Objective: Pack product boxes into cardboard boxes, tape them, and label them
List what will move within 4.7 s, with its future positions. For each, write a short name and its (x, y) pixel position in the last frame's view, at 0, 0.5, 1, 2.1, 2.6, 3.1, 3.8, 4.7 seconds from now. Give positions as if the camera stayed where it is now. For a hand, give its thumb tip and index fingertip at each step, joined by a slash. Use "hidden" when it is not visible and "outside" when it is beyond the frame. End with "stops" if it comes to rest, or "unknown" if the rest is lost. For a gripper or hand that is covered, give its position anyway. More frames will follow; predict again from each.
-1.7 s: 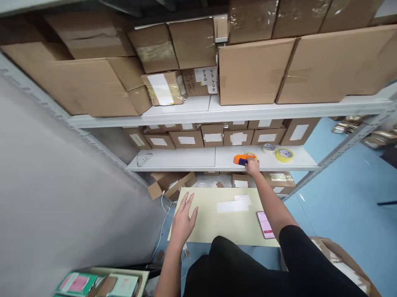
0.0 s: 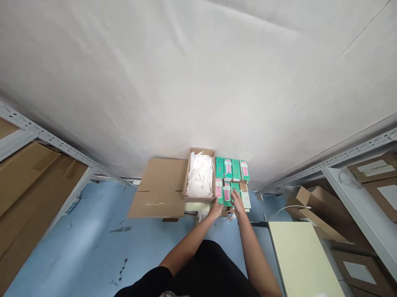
green and pink product box: (227, 195) (221, 192) (220, 193) (305, 238) (323, 276) (314, 269) (322, 270) (331, 276)
right hand: (231, 191)/(232, 188) (222, 198)/(223, 195) (222, 199)/(223, 194) (304, 250)/(304, 242) (319, 281)/(318, 276) (309, 278)/(307, 274) (323, 282)/(319, 277) (338, 289)/(341, 296)

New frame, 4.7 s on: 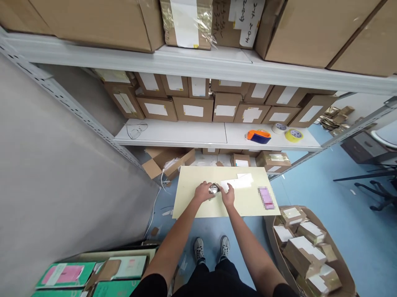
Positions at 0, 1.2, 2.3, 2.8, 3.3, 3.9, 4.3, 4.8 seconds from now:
green and pink product box: (214, 191) (211, 194) (208, 191) (207, 197) stops
cream tumbler with lid: (213, 190) (209, 193) (213, 186) (207, 184) (205, 184) (206, 184) (206, 184) (210, 184)
left hand: (214, 196)/(213, 186) (210, 201)/(210, 189) (208, 203)/(202, 179) (214, 193)/(209, 175) (210, 187)/(199, 160) (209, 183)/(195, 156) (208, 179)/(196, 155) (211, 176)/(203, 154)
right hand: (221, 186)/(225, 182) (209, 198)/(212, 189) (216, 182)/(223, 176) (208, 184)/(215, 169) (204, 199)/(216, 172) (200, 203)/(219, 176) (203, 201)/(222, 175) (206, 198)/(222, 174)

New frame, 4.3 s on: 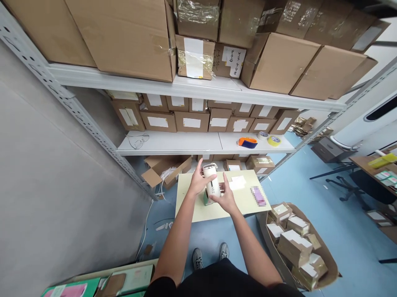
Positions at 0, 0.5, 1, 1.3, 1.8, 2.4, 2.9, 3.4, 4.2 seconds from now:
green and pink product box: (207, 199) (207, 199) (207, 199) (211, 196) (210, 197) (211, 194) (212, 196) (209, 194) (189, 182)
cream tumbler with lid: (212, 181) (214, 182) (214, 183) (211, 186) (207, 193) (212, 195) hidden hidden hidden
left hand: (215, 176)/(202, 158) (216, 174)/(207, 157) (217, 178)/(215, 168) (215, 186)/(214, 177) (208, 191)/(204, 185) (210, 195)/(209, 190) (212, 199)/(211, 194) (208, 195)/(204, 189) (189, 181)/(184, 178)
right hand: (210, 196)/(223, 173) (212, 194)/(222, 173) (212, 199)/(221, 180) (210, 201)/(216, 189) (211, 203)/(213, 192) (216, 183)/(214, 187) (216, 195)/(217, 191) (212, 193)/(211, 191) (196, 184)/(199, 180)

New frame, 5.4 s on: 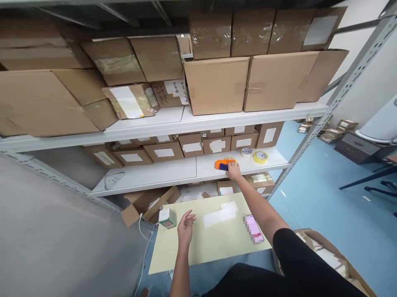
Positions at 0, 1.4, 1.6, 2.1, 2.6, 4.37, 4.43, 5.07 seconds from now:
orange and blue tape dispenser: (225, 165) (237, 236) (236, 237) (242, 238) stops
left hand: (192, 217)/(191, 211) (168, 266)/(170, 259) (178, 267)/(178, 261) (180, 284)/(176, 271) outside unknown
right hand: (228, 170)/(227, 162) (237, 244)/(238, 241) (237, 243)/(235, 234) (213, 245)/(214, 227) outside/(154, 282) unknown

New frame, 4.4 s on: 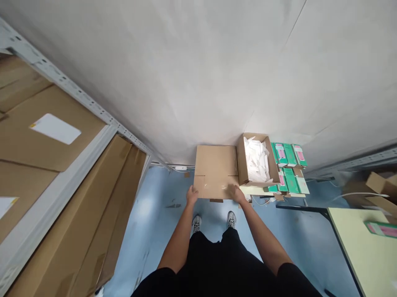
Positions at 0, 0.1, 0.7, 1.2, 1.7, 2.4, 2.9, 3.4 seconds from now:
brown cardboard shipping box: (216, 172) (216, 172) (211, 172) (210, 169) (276, 180) (390, 247) outside outside
left hand: (199, 191)/(195, 185) (198, 191)/(195, 186) (188, 190)/(188, 184) (176, 194)/(179, 181) (231, 209)/(235, 186) (329, 232)/(337, 216) outside outside
right hand: (229, 194)/(228, 185) (228, 196)/(228, 186) (226, 194)/(230, 185) (237, 199)/(237, 190) (311, 243)/(315, 226) outside outside outside

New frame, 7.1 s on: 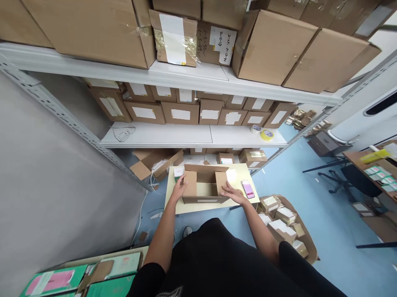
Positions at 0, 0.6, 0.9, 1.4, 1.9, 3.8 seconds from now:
left hand: (188, 181)/(186, 175) (182, 180)/(186, 176) (189, 176)/(183, 167) (191, 178)/(188, 172) (196, 177)/(185, 171) (199, 182)/(188, 176)
right hand: (223, 194)/(222, 187) (224, 192)/(232, 187) stops

